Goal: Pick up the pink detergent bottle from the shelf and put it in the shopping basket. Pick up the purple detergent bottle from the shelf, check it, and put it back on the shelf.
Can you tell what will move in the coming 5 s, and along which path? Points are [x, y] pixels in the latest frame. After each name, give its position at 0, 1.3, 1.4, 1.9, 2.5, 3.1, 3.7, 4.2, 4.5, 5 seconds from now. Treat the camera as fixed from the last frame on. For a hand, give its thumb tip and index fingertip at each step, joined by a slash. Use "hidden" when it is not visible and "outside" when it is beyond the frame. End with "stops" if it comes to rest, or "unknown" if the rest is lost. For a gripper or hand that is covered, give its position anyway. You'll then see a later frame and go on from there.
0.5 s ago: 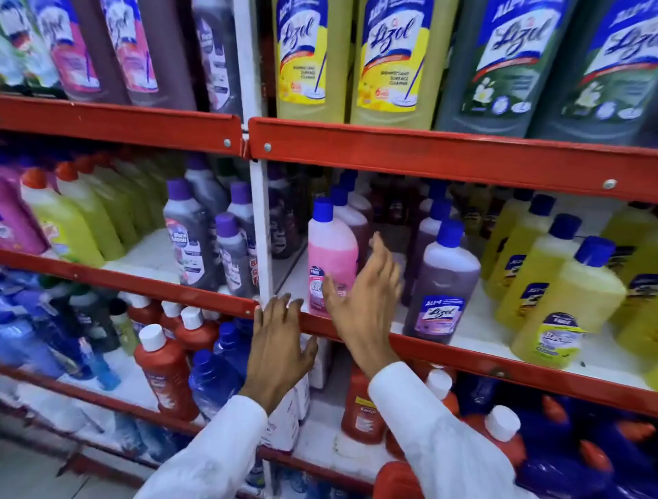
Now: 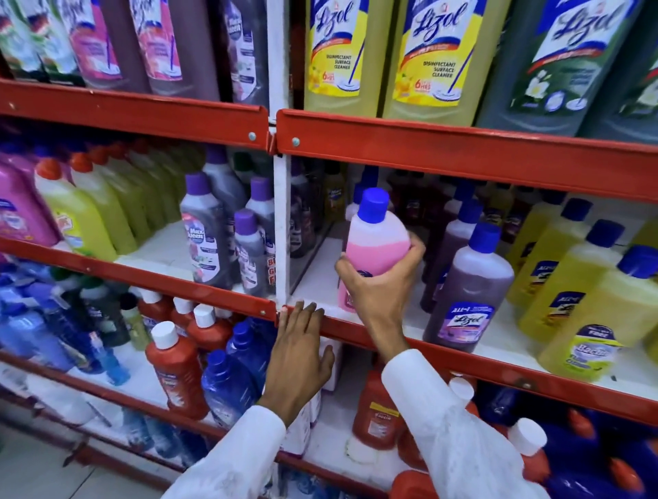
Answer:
pink detergent bottle: [373, 254] [488, 286] [507, 319] outside outside outside stops
purple Lizol detergent bottle: [470, 290] [470, 290] [470, 290] [470, 290] [470, 290] [470, 290] [489, 289] [655, 356] [594, 289] [477, 286]
left hand: [330, 345]/[322, 308] [369, 368]/[358, 311] [408, 401]/[404, 326] outside outside [440, 394]/[433, 360] [409, 375]/[410, 334] [415, 376]/[410, 339] [413, 375]/[412, 338] [409, 373]/[414, 334]
right hand: [339, 257]/[398, 232] [445, 288]/[502, 231] [462, 322]/[518, 265] outside/[506, 479] outside [512, 394]/[521, 371] [458, 297]/[511, 275] outside/[603, 271] [566, 298]/[599, 264] [447, 283]/[501, 271]

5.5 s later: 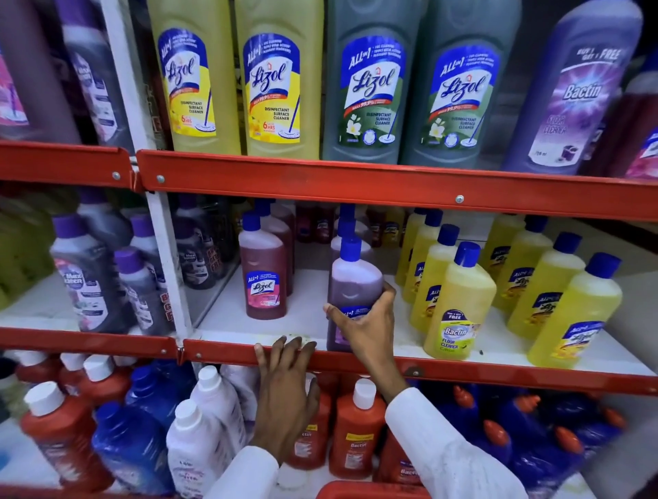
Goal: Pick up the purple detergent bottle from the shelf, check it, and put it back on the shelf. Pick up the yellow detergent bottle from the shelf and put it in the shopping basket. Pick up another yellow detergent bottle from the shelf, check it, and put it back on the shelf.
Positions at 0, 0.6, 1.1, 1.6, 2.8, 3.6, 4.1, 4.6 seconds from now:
yellow Bactin detergent bottle: [460, 303] [463, 297] [552, 303] [592, 303] outside outside outside hidden
yellow Lizol detergent bottle: [577, 313] [577, 313] [577, 313] [577, 313] [577, 313] [577, 313] [577, 313] [619, 303]
left hand: [314, 380]/[313, 343] [410, 388]/[409, 355] [407, 390]/[411, 357] [410, 389]/[412, 356] outside outside [511, 388]/[503, 355] [495, 385]/[488, 363]
right hand: [326, 306]/[374, 278] [430, 314]/[491, 301] [548, 311]/[512, 268] [568, 330]/[545, 278] outside/[502, 486] outside [564, 339]/[625, 327] [596, 316]/[592, 289]

